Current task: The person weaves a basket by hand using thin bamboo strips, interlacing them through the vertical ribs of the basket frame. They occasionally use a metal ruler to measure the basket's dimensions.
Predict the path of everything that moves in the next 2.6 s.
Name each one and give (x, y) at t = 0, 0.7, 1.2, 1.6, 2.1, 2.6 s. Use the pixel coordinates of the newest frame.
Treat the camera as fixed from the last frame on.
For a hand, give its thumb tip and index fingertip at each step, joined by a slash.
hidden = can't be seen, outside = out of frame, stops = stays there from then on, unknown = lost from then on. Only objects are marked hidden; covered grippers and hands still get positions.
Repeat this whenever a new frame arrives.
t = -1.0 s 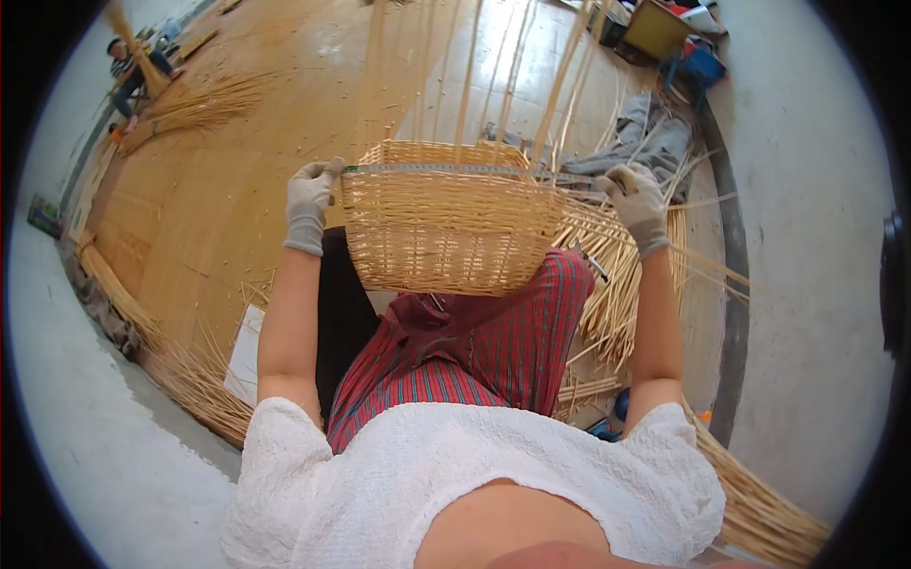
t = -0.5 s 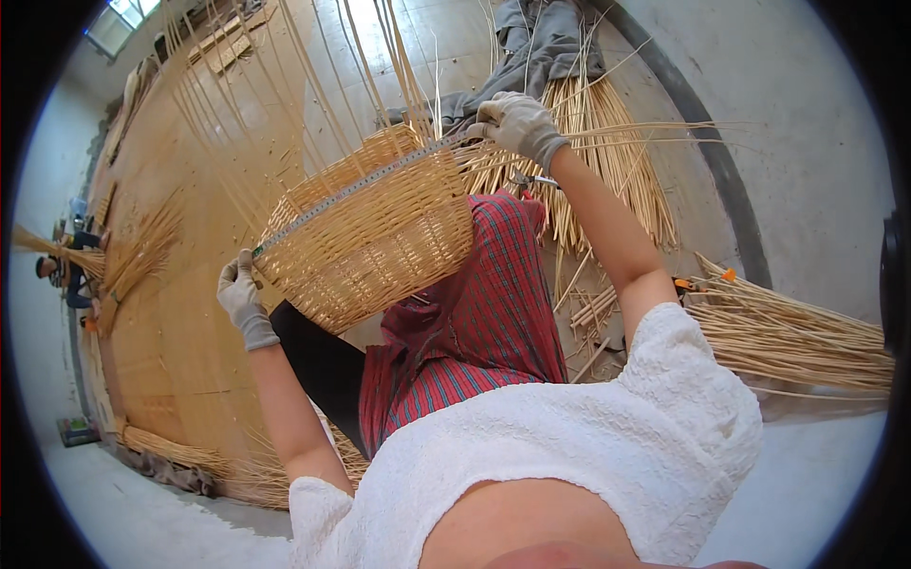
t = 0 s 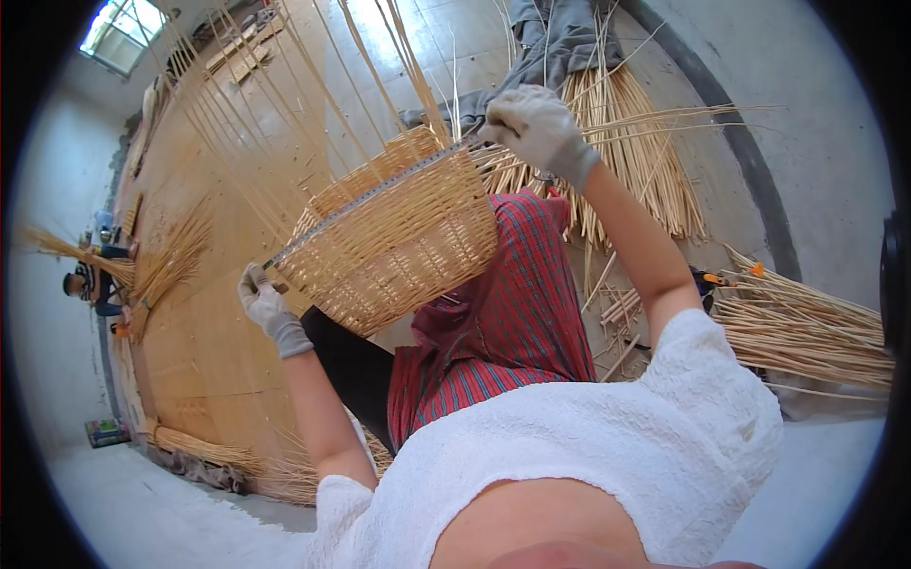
woven bamboo basket: (387, 235) (387, 247) (377, 264) (394, 242) (388, 233) (392, 233)
metal tape measure: (367, 198) (481, 302) (402, 277) (358, 267) (353, 253) (360, 262)
left hand: (255, 262)/(255, 264) (494, 312)/(459, 250) (417, 321)/(431, 318) (395, 304)/(409, 303) (385, 292)/(399, 291) (391, 315)/(400, 308)
right hand: (492, 136)/(502, 122) (480, 303)/(471, 294) (368, 205)/(363, 207) (283, 186)/(293, 190) (290, 186)/(297, 192) (291, 188)/(299, 191)

